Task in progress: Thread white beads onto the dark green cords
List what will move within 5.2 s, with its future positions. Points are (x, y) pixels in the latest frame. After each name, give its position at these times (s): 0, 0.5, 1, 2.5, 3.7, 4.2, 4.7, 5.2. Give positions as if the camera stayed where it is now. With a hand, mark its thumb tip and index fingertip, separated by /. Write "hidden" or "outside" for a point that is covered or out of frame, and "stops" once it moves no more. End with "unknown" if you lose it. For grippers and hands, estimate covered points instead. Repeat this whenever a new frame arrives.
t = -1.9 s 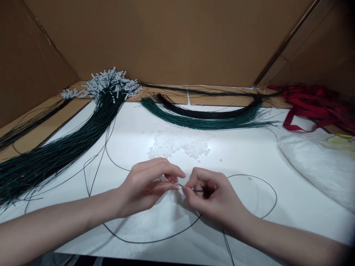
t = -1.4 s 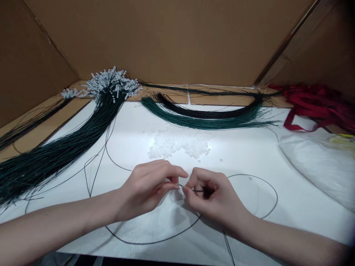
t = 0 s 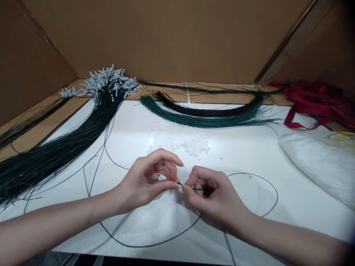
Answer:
right hand: (182, 190)/(191, 196) (182, 191)/(191, 198) (182, 191)/(190, 198) (182, 192)/(189, 200) (184, 182)/(191, 193) (183, 185)/(191, 196) (183, 189)/(193, 199) (184, 184)/(189, 194)

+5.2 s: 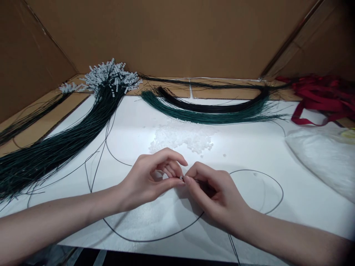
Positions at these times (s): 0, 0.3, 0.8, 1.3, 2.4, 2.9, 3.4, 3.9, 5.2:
dark green cord: (196, 183) (195, 179) (192, 179) (195, 180) (186, 177) stops
small white bead: hidden hidden hidden hidden (170, 156) (174, 168) (175, 171) stops
left hand: (186, 184)/(185, 166) (181, 178)/(185, 164) (179, 179)/(185, 165) (179, 179)/(185, 163) (170, 155)/(169, 156) (176, 165)/(176, 167) (178, 168)/(178, 170) (177, 172)/(177, 166) (178, 173)/(178, 166)
right hand: (186, 180)/(192, 191) (186, 175)/(192, 187) (194, 181)/(188, 185) (185, 178)/(200, 193) (183, 176)/(188, 188) (185, 175)/(188, 185) (186, 174)/(190, 184) (186, 174)/(190, 184) (188, 178)/(194, 190)

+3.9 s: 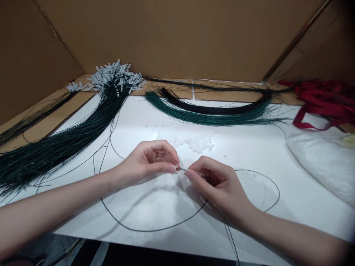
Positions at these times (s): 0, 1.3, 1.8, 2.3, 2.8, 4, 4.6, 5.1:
left hand: (177, 170)/(177, 164) (179, 171)/(179, 164) (180, 172)/(179, 165) (179, 173)/(179, 165) (178, 174)/(181, 167) (177, 174)/(182, 168) (173, 164)/(180, 163) (174, 150)/(175, 149)
right hand: (186, 172)/(190, 182) (188, 176)/(194, 187) (188, 176)/(192, 188) (188, 178)/(193, 190) (188, 178)/(193, 189) (185, 178)/(191, 187) (189, 178)/(188, 186) (187, 179)/(187, 188)

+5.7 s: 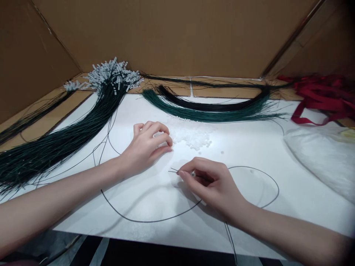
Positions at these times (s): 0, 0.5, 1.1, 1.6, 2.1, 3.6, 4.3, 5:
small white bead: hidden (170, 149) (169, 150) (171, 158) (172, 166) (173, 168) stops
left hand: (171, 147)/(169, 147) (167, 144)/(168, 149) (168, 145)/(166, 151) (172, 158)/(172, 147) (173, 167)/(175, 150) (174, 168)/(176, 152) (175, 170)/(176, 153) (175, 171)/(177, 154)

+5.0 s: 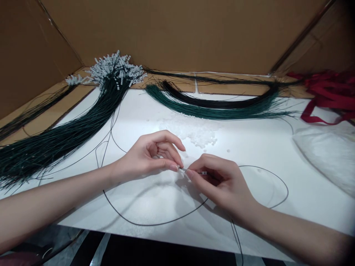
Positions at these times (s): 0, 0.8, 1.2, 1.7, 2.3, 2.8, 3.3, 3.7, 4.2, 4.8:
small white bead: hidden hidden hidden hidden hidden hidden (174, 136) (179, 153) (178, 166) (179, 167)
left hand: (181, 168)/(183, 152) (181, 170)/(189, 157) (179, 169)/(189, 161) (179, 172)/(189, 162) (173, 149)/(177, 143) (175, 142)/(175, 142) (171, 134)/(172, 137) (177, 154)/(177, 152) (180, 169)/(180, 157) (180, 170)/(182, 157)
right hand: (190, 172)/(189, 181) (189, 171)/(188, 180) (187, 173)/(189, 175) (187, 174)/(184, 172) (190, 171)/(189, 180) (188, 172)/(188, 182) (188, 173)/(188, 182) (189, 172)/(190, 182) (188, 167)/(188, 174) (189, 167)/(190, 174)

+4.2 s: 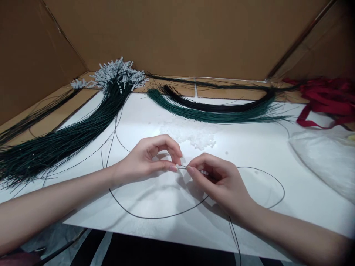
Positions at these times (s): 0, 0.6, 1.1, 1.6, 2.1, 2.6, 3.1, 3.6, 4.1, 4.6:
right hand: (188, 168)/(188, 175) (189, 168)/(190, 175) (189, 168)/(190, 175) (188, 170)/(190, 178) stops

